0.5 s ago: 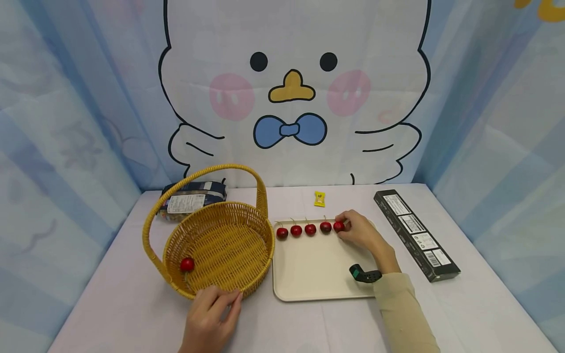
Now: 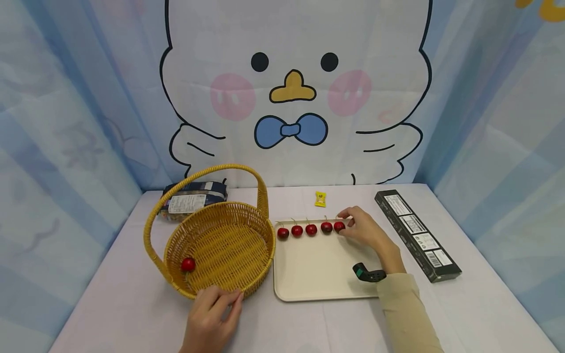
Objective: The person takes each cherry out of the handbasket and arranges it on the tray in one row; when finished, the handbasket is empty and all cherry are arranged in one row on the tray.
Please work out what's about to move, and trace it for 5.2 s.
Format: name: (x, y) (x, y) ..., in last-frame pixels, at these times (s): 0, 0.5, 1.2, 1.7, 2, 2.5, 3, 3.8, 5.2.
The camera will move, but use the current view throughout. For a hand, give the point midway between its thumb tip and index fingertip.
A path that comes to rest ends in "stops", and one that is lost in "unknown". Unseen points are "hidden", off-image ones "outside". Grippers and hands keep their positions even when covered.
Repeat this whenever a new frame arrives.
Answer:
red cherry: (188, 265) (188, 265) (188, 265) (188, 265) (188, 265) (188, 265) (188, 267) (197, 254) (276, 220)
right hand: (340, 223) (320, 211) (265, 210) (222, 224) (204, 232) (190, 252) (194, 268) (202, 256) (269, 223)

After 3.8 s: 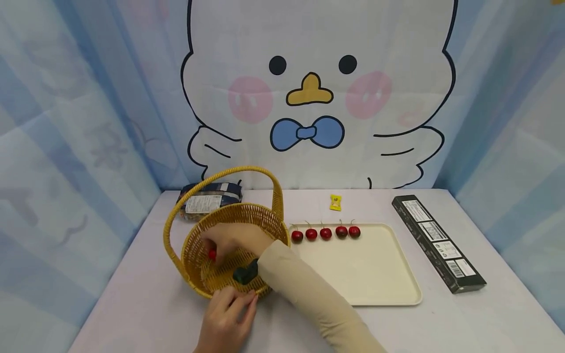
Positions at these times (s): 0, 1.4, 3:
red cherry: (213, 254) (291, 223) hidden
right hand: (217, 256) (284, 226) unknown

